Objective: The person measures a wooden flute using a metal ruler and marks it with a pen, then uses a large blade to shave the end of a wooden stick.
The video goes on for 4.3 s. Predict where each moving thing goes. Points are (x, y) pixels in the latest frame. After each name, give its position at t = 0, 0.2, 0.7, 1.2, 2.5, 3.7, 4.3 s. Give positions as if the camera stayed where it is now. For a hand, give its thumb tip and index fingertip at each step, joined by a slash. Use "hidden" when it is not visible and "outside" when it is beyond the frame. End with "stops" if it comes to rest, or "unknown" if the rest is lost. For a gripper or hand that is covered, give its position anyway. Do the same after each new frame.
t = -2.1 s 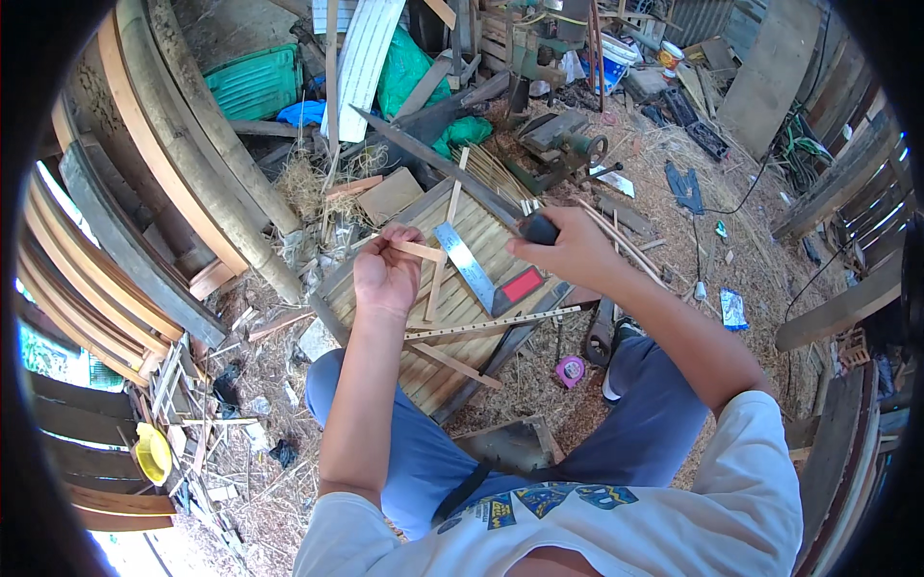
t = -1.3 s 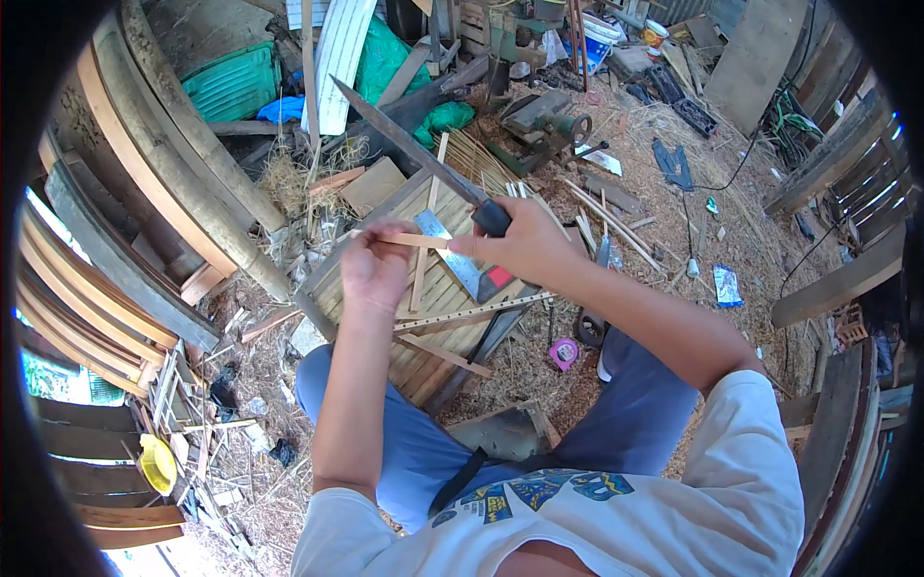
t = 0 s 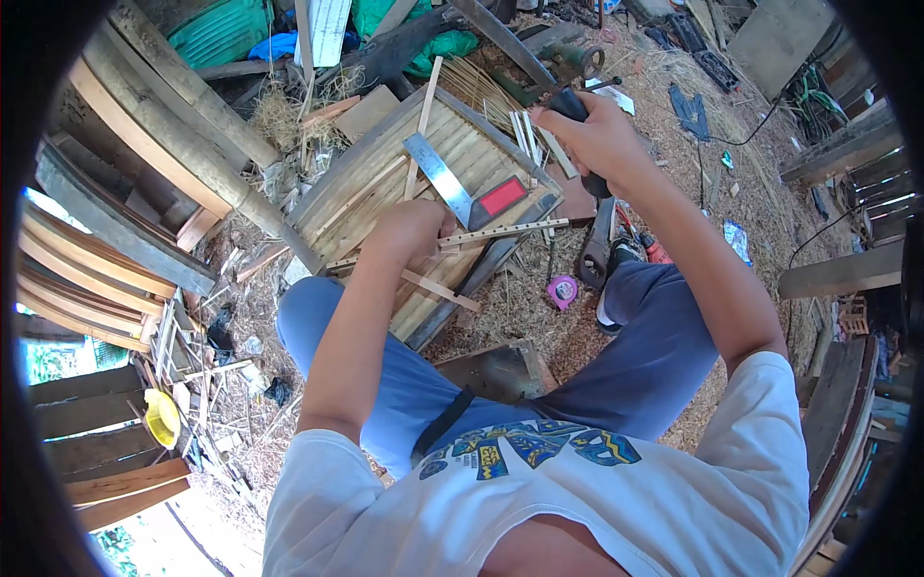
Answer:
large machete with black handle: (523, 58) (534, 59) (529, 63) (534, 69) (496, 71) (512, 62) (527, 68)
long wooden strip with dot marks: (459, 239) (457, 224) (411, 182) (420, 193) stops
short wooden strip with dot marks: (394, 242) (394, 242) (394, 242) (402, 245) (394, 135) (408, 210) (433, 242)
left hand: (425, 246)/(438, 228) (424, 234)/(435, 219) (390, 188)/(392, 169) (431, 237)/(434, 229) (347, 130)/(365, 119) (365, 190)/(350, 181) (373, 244)/(372, 213)
right hand: (531, 114)/(548, 127) (538, 114)/(558, 128) (539, 116)/(556, 131) (548, 125)/(563, 135) (514, 154)/(535, 159) (518, 122)/(533, 134) (535, 125)/(548, 141)

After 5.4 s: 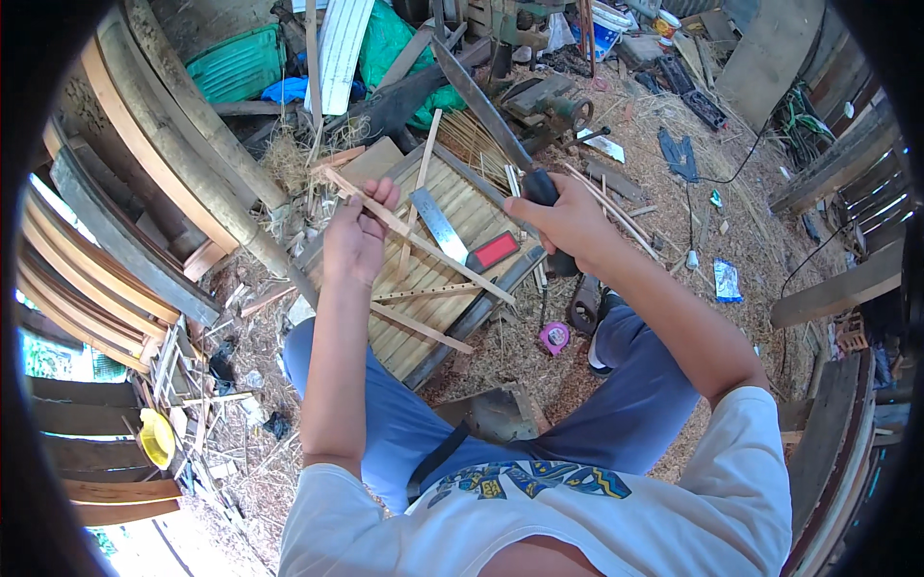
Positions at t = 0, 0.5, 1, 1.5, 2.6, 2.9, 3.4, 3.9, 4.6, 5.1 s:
large machete with black handle: (498, 127) (460, 109) (416, 123) (375, 216) (415, 168) (427, 159) (399, 191) (396, 193) (437, 149) (474, 178)
plain short wooden stick: (364, 199) (363, 168) (381, 187) (403, 193) (408, 248) (381, 206) (380, 214) (384, 223) (396, 198) (403, 184)
left hand: (352, 191)/(370, 181) (361, 178)/(382, 174) (383, 190)/(391, 174) (403, 211)/(413, 198) (400, 250)/(420, 236) (380, 208)/(401, 220) (378, 218)/(402, 200) (382, 223)/(407, 201) (393, 197)/(413, 211) (392, 183)/(411, 181)
right hand: (506, 201)/(527, 204) (486, 176)/(503, 196) (500, 194)/(523, 187) (483, 241)/(518, 212) (498, 204)/(541, 193) (507, 197)/(541, 197) (492, 247)/(524, 198) (491, 226)/(518, 188) (504, 198)/(508, 209) (509, 206)/(530, 211)

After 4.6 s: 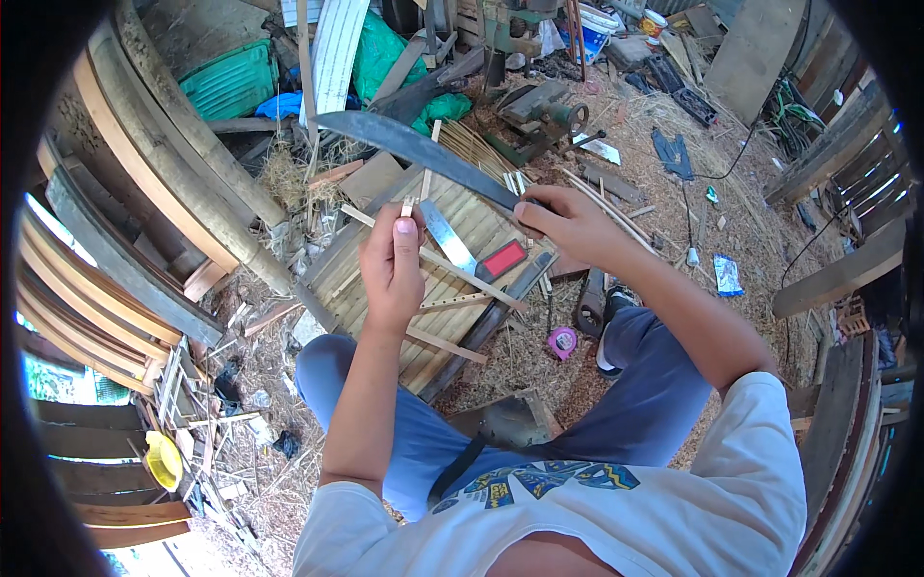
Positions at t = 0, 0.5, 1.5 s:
large machete with black handle: (440, 160) (476, 188) (476, 207)
plain short wooden stick: (407, 211) (410, 196) (486, 224)
left hand: (403, 210)/(422, 223) (399, 196)/(417, 194) (481, 232)/(493, 232)
right hand: (511, 206)/(513, 217) (513, 214)/(533, 218) (499, 211)/(502, 202)

